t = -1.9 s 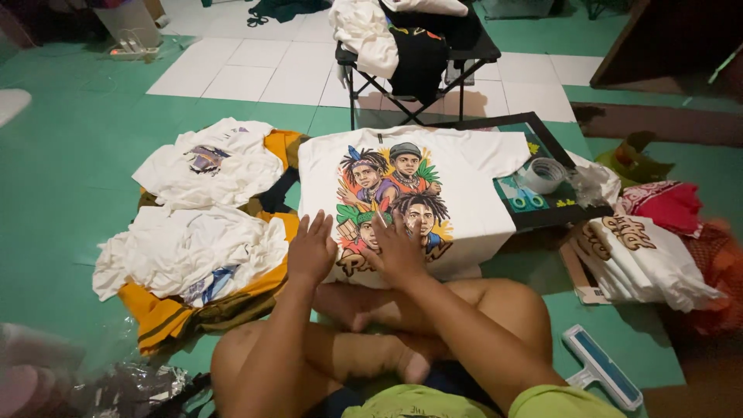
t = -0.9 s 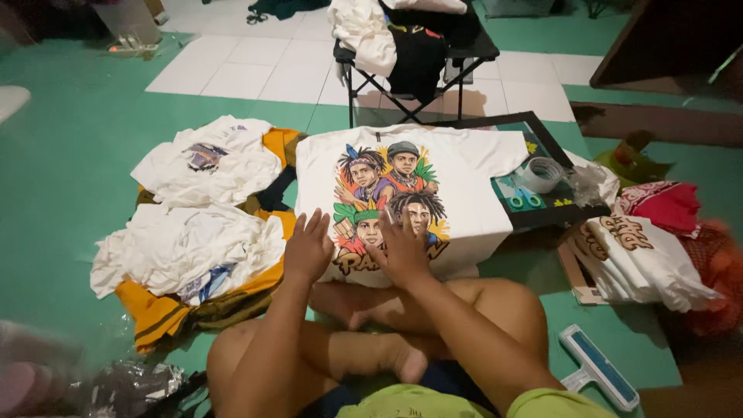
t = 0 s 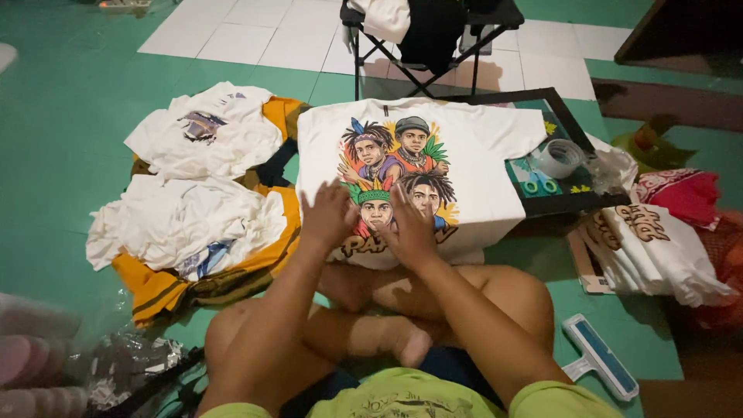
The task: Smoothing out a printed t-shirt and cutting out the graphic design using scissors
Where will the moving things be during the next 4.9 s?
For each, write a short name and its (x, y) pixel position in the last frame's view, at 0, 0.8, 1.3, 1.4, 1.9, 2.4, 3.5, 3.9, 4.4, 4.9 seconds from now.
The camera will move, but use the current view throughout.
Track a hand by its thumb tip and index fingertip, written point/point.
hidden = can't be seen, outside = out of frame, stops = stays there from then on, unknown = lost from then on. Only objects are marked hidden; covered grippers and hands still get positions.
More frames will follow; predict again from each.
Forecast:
left hand: (359, 208)/(348, 190) (369, 209)/(366, 188) stops
right hand: (373, 224)/(391, 186) (368, 231)/(380, 202) (385, 215)/(389, 179) (374, 224)/(378, 191) (377, 237)/(387, 204) (384, 229)/(397, 199) (403, 226)/(414, 191) (417, 211)/(432, 177) (417, 218)/(431, 184) (418, 218)/(429, 187)

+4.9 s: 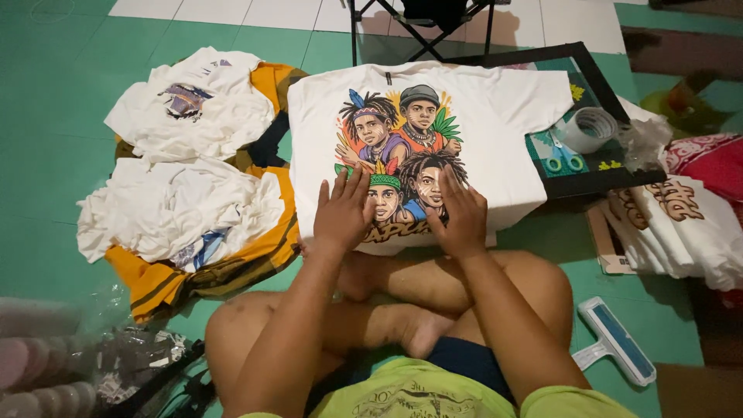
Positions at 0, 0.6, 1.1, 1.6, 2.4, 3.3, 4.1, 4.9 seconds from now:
right hand: (426, 208)/(439, 173) (402, 220)/(413, 185) (409, 215)/(420, 178) (428, 199)/(444, 162) (419, 204)/(433, 170) (419, 204)/(429, 174) (410, 220)/(422, 186) (429, 208)/(448, 171)

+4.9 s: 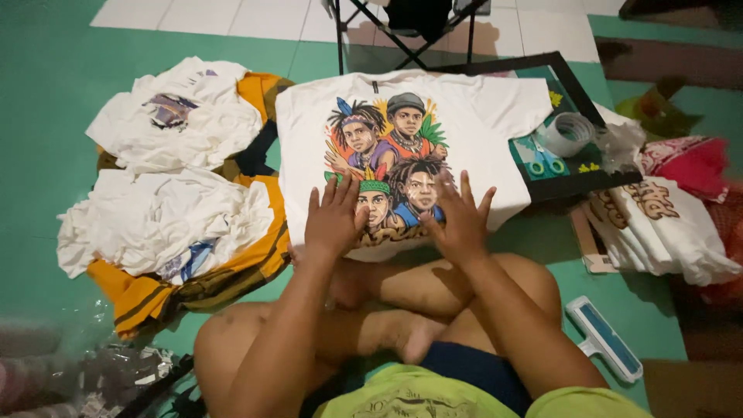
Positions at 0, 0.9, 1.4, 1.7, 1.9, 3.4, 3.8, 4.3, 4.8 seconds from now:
left hand: (368, 209)/(357, 182) (356, 171)/(356, 147) (347, 197)/(350, 177) (347, 197)/(349, 177) (346, 198)/(349, 177) (353, 164)/(348, 144) (369, 180)/(366, 162) (379, 192)/(363, 162) (381, 192)/(364, 162)
right hand: (418, 213)/(435, 176) (424, 146)/(439, 108) (340, 245)/(349, 203) (351, 238)/(362, 199) (352, 235)/(365, 199) (440, 159)/(446, 123) (440, 158)/(444, 121) (401, 202)/(414, 168) (431, 188)/(445, 161)

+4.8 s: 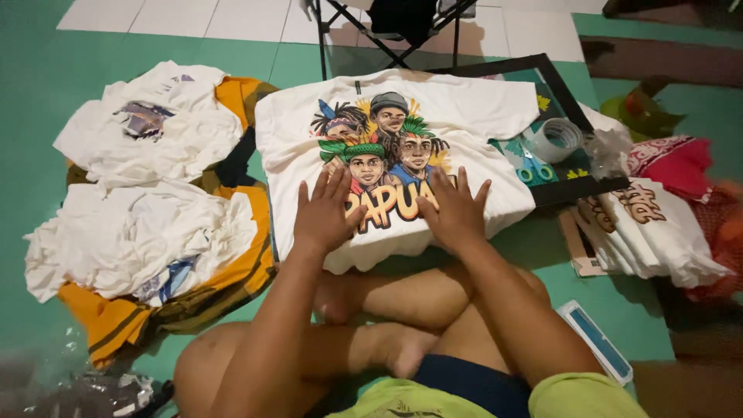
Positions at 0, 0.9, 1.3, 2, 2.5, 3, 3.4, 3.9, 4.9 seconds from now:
left hand: (367, 207)/(348, 174) (351, 247)/(338, 188) (353, 245)/(337, 188) (359, 248)/(338, 187) stops
right hand: (419, 201)/(432, 171) (331, 252)/(339, 209) (341, 249)/(349, 206) (380, 236)/(388, 204) (394, 228)/(406, 188) (411, 219)/(421, 183) (420, 215)/(432, 182) (430, 213)/(444, 182) (430, 218)/(441, 186)

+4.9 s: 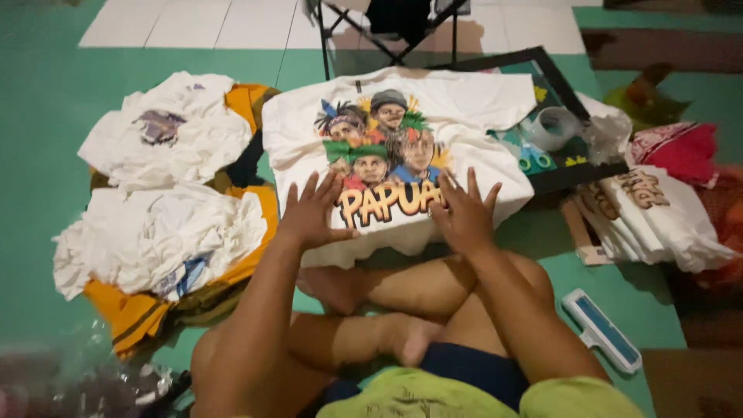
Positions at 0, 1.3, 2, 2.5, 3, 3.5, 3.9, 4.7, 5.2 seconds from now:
white t-shirt with Papuan portrait print: (390, 161) (390, 161) (390, 161) (390, 161) (390, 161) (389, 166) (387, 155) (387, 170) (392, 184)
left hand: (362, 237)/(340, 180) (384, 208)/(386, 209) (381, 246)/(385, 235) (379, 248)/(370, 211) (360, 238)/(358, 214) (349, 142)/(348, 134) (329, 127)/(329, 123) (331, 136)/(336, 145) (348, 192)/(299, 150)
right hand: (430, 206)/(440, 175) (383, 227)/(379, 210) (394, 243)/(388, 229) (621, 121)/(615, 120) (630, 113)/(633, 111) (381, 91)/(378, 77) (343, 83)/(350, 86) (360, 153)/(369, 155) (375, 200)/(384, 195)

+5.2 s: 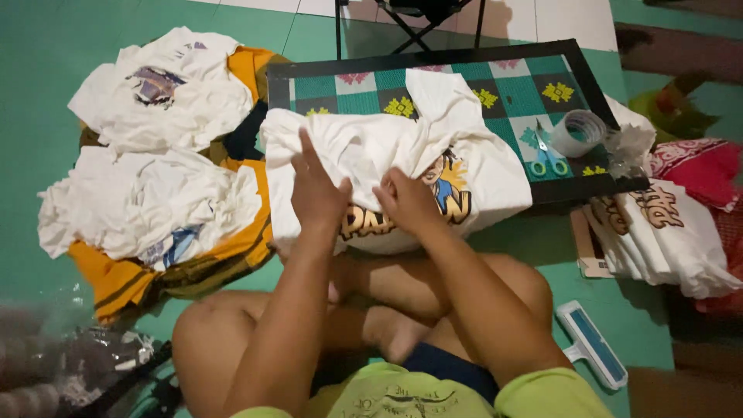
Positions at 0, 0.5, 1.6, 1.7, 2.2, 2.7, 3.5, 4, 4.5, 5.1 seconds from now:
white t-shirt with Papuan portrait print: (395, 176) (390, 174) (383, 158) stops
left hand: (347, 181)/(297, 131) (332, 162)/(324, 163) (307, 146)/(306, 139) (307, 151)/(305, 139) (319, 154)/(299, 128) (308, 157)/(294, 134) (366, 164)/(359, 142) (373, 154)/(371, 153) (380, 166)/(379, 165) (356, 149)/(358, 152)
right hand: (374, 192)/(385, 187) (389, 163)/(391, 169) (430, 138)/(428, 123) (431, 139)/(431, 124) (431, 147)/(440, 117) (439, 147)/(444, 117) (405, 154)/(404, 137) (385, 158)/(382, 140) (431, 158)/(431, 140) (536, 175)/(555, 174)

